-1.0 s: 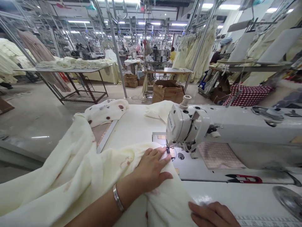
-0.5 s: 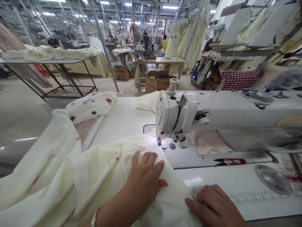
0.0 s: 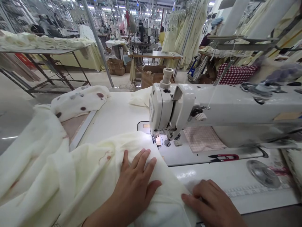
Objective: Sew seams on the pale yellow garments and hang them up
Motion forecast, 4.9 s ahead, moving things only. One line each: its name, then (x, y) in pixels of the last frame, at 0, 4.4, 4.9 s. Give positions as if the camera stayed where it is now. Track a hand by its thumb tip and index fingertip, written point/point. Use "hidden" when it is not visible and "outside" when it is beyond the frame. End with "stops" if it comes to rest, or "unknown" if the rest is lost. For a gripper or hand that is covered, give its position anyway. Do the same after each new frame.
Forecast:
pale yellow fleece garment with small prints: (90, 180) (70, 190) (78, 183)
left hand: (155, 178)/(157, 162) (145, 145)/(147, 141) (159, 164)/(156, 147)

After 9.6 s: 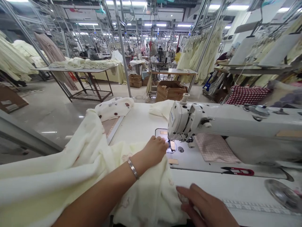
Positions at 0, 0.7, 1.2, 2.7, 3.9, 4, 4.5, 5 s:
pale yellow fleece garment with small prints: (106, 170) (112, 163) (115, 158) (116, 143) (110, 151) (111, 151) (115, 149) (114, 149)
left hand: (164, 149)/(165, 150) (168, 166)/(170, 154) (168, 162)/(171, 155) (165, 135)/(167, 135) (165, 148)/(165, 147) (165, 148)/(165, 147) (172, 175)/(171, 169) (168, 175)/(170, 164)
right hand: (183, 195)/(173, 183) (174, 175)/(168, 170) (175, 170)/(169, 165) (180, 148)/(178, 151) (173, 168)/(168, 170) (175, 168)/(170, 171) (176, 169)/(172, 171) (175, 171)/(173, 174)

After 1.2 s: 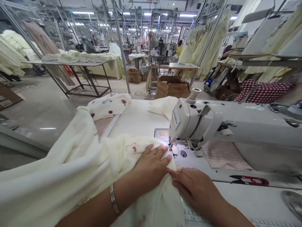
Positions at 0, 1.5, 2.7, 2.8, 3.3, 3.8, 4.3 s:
pale yellow fleece garment with small prints: (106, 167) (108, 148) (100, 158) (101, 158) (105, 156) stops
left hand: (169, 171)/(172, 162) (166, 137)/(167, 138) (165, 153)/(165, 152) (166, 154)/(165, 152) (174, 189)/(172, 180) (169, 187)/(171, 174) (167, 158)/(169, 146)
right hand: (177, 181)/(169, 174) (182, 154)/(180, 156) (175, 180)/(168, 182) (178, 180)/(171, 184) (178, 181)/(174, 183) (178, 183)/(175, 186) (174, 167)/(169, 161)

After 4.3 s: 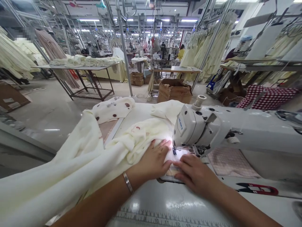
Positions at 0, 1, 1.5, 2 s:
pale yellow fleece garment with small prints: (109, 158) (112, 154) (110, 153) (106, 169)
left hand: (171, 163)/(173, 151) (174, 164)/(174, 168) (174, 153)/(170, 156) (166, 164)/(163, 168)
right hand: (178, 172)/(173, 165) (190, 158)/(185, 157) (185, 159)/(185, 155) (180, 178)/(174, 172)

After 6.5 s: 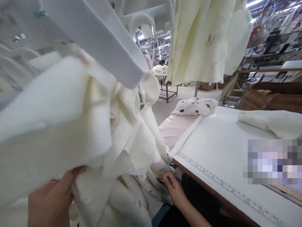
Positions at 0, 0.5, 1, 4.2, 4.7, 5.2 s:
second pale yellow fleece garment: (127, 151) (143, 160) (209, 172) (232, 190) (222, 168) hidden
right hand: (160, 178)/(159, 180) (179, 183)/(172, 186) outside unknown

